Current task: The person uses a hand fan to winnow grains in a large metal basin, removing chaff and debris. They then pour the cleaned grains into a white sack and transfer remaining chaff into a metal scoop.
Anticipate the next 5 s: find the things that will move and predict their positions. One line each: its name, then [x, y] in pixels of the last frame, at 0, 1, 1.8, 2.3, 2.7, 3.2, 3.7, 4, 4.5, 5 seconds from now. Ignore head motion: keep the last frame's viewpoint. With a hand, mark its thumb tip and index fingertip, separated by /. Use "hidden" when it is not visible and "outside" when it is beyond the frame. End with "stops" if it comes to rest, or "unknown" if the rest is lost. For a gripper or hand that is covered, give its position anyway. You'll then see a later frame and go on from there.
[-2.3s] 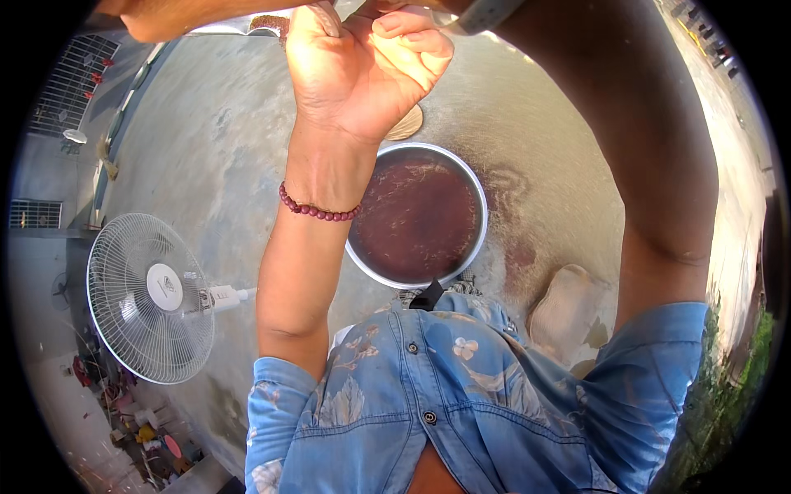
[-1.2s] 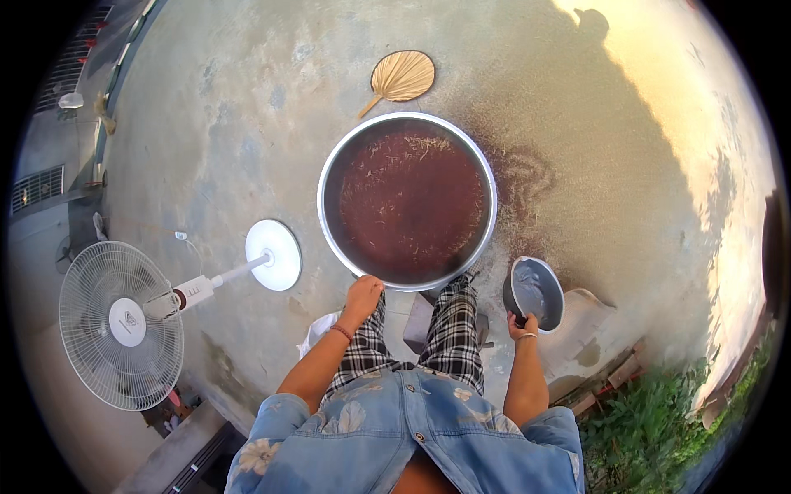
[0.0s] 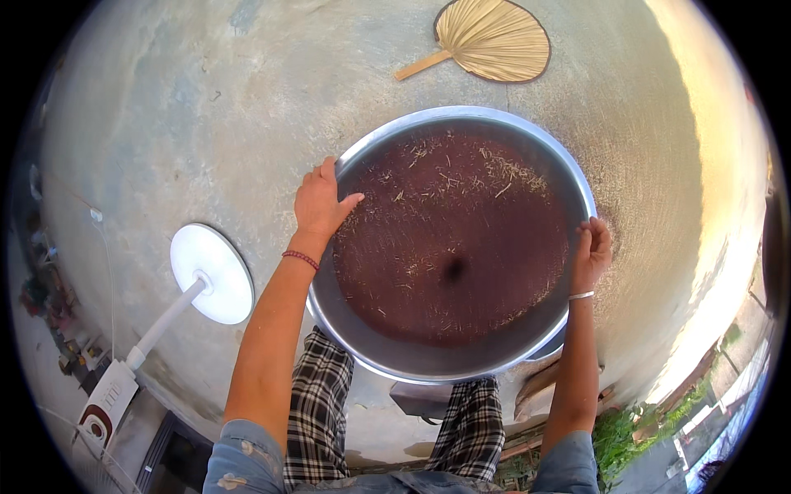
palm-leaf hand fan: [492, 38] [488, 27] [739, 388] [323, 485] [425, 411] hidden [740, 312] [407, 443] [372, 490] [440, 446]
left hand: [356, 194]/[334, 169] [380, 173]/[367, 169] [301, 343]/[285, 329] [278, 405]/[278, 403] [295, 416]/[294, 415] [293, 418]/[292, 417] [297, 424]/[297, 423] [302, 423]/[301, 422] [301, 418]/[300, 417] [310, 416]/[310, 414]
right hand: [585, 231]/[588, 220] [447, 63]/[450, 68] [652, 450]/[667, 435] [419, 481]/[405, 462] [424, 482]/[433, 451] [693, 443]/[695, 440] [711, 369]/[715, 357] [561, 427]/[556, 402] [513, 467]/[482, 447] [560, 416]/[532, 413]

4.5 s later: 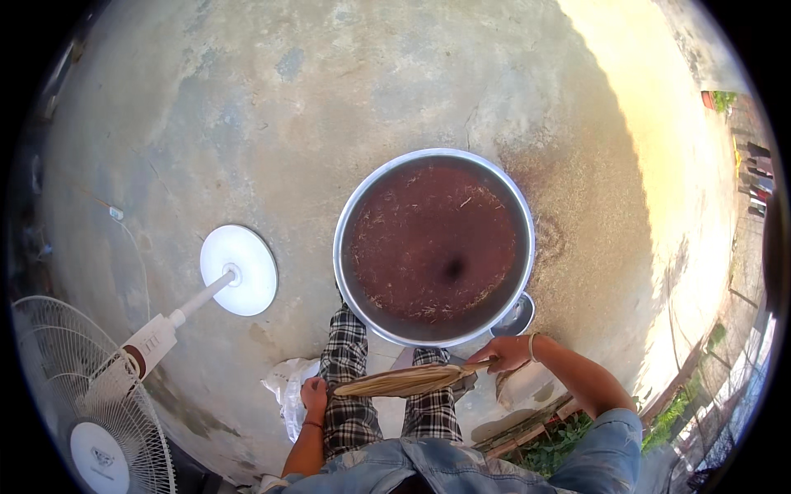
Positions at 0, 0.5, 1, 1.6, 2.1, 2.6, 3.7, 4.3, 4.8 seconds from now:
palm-leaf hand fan: [398, 380] [441, 356] [474, 370] [530, 366] [532, 315] [349, 282] [339, 242] stops
left hand: [321, 379]/[319, 379] [331, 373]/[330, 373] [335, 361]/[335, 360] [345, 359]/[346, 358] [354, 358]/[353, 355] [398, 344]/[404, 343] [385, 283]/[390, 291] stops
right hand: [495, 358]/[470, 343] [521, 326]/[501, 327] [527, 319]/[506, 323] [565, 321]/[565, 319] [559, 318]/[560, 312] [414, 348]/[417, 331] [436, 244]/[439, 240] [436, 245]/[439, 240] [448, 249]/[445, 247]

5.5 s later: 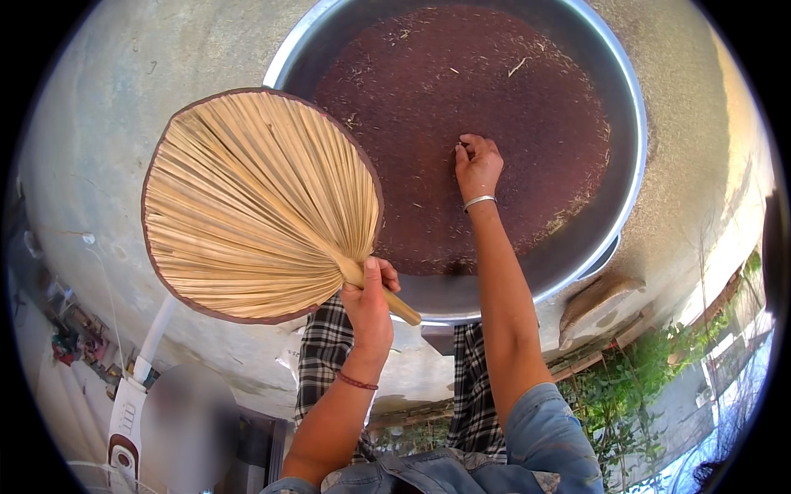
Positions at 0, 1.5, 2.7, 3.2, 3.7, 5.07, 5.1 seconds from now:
palm-leaf hand fan: [262, 205] [452, 182] [439, 186] [368, 162] [340, 160] [217, 197] [217, 195]
left hand: [371, 259]/[383, 270] [441, 292]/[441, 321] [430, 288]/[423, 317] [392, 266]/[400, 301] [379, 262]/[395, 296] [305, 258]/[339, 286] [305, 257]/[339, 286]
right hand: [462, 147]/[465, 139] [633, 282]/[625, 297] [554, 105]/[552, 92] [588, 136]/[588, 122] [554, 234]/[556, 219] [385, 78]/[385, 67] [380, 76]/[379, 65]

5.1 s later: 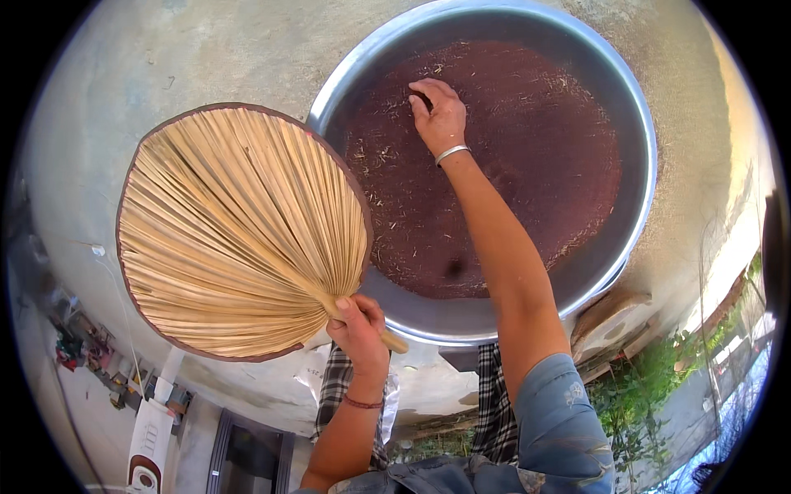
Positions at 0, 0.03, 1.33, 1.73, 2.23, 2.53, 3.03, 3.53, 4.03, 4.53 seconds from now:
palm-leaf hand fan: [245, 232] [245, 230] [438, 208] [416, 205] [375, 197] [381, 197] [419, 202] [409, 198] [418, 205] [419, 209]
left hand: [339, 294]/[371, 319] [339, 293]/[371, 318] [420, 310]/[430, 333] [410, 297]/[424, 322] [395, 304]/[415, 328] [397, 311]/[411, 333] [413, 305]/[424, 328] [409, 311]/[420, 331] [419, 303]/[431, 326] [415, 306]/[428, 331]
right hand: [408, 107]/[407, 96] [403, 104]/[402, 93] [463, 311]/[463, 309] [579, 232]/[587, 219] [541, 122]/[536, 111] [559, 97]/[553, 85] [574, 237]/[579, 229] [543, 95]/[535, 87] [584, 209]/[591, 197] [566, 233]/[580, 221]

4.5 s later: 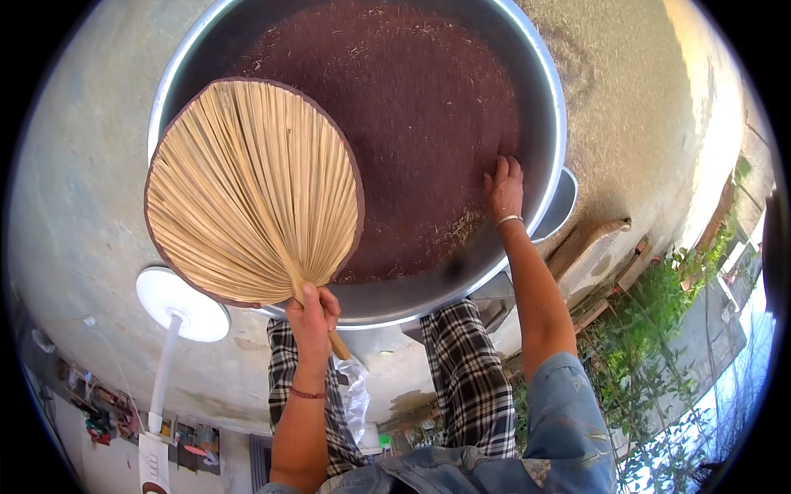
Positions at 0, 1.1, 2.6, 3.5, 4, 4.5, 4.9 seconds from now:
palm-leaf hand fan: [253, 193] [242, 181] stops
left hand: [305, 282]/[331, 305] [353, 267]/[351, 268] [543, 218]/[542, 219] [364, 265]/[368, 263] [399, 209]/[397, 206] [406, 217]/[405, 209] [362, 264]/[361, 266]
right hand: [488, 174]/[501, 157] [438, 232]/[442, 225] [552, 226]/[547, 223] [520, 212]/[517, 207] [408, 210]/[407, 204] [418, 211]/[418, 200] [447, 231]/[449, 227]

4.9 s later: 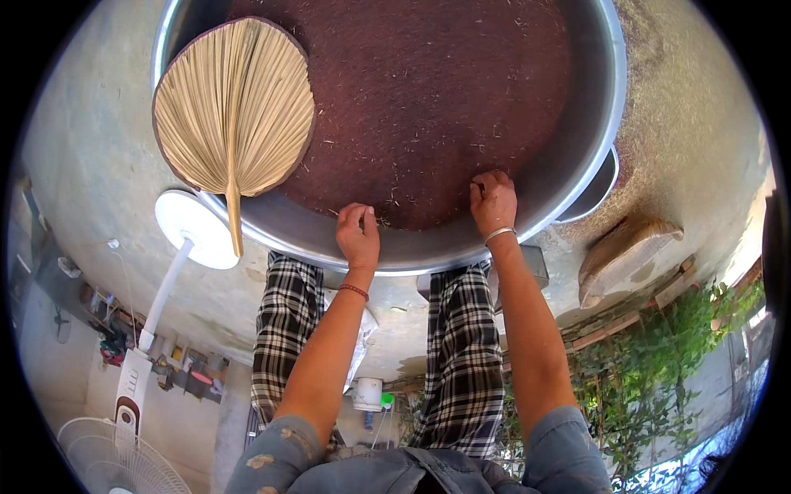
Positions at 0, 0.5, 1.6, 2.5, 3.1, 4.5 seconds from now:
left hand: [369, 209]/[369, 210] [400, 195]/[412, 193] [552, 232]/[551, 228] [385, 198]/[399, 193] [547, 216]/[554, 229] [371, 199]/[374, 187]
right hand: [474, 187]/[478, 182] [430, 196]/[426, 196] [586, 206]/[583, 201] [434, 193]/[423, 197] [580, 233]/[567, 242] [438, 167]/[437, 155]

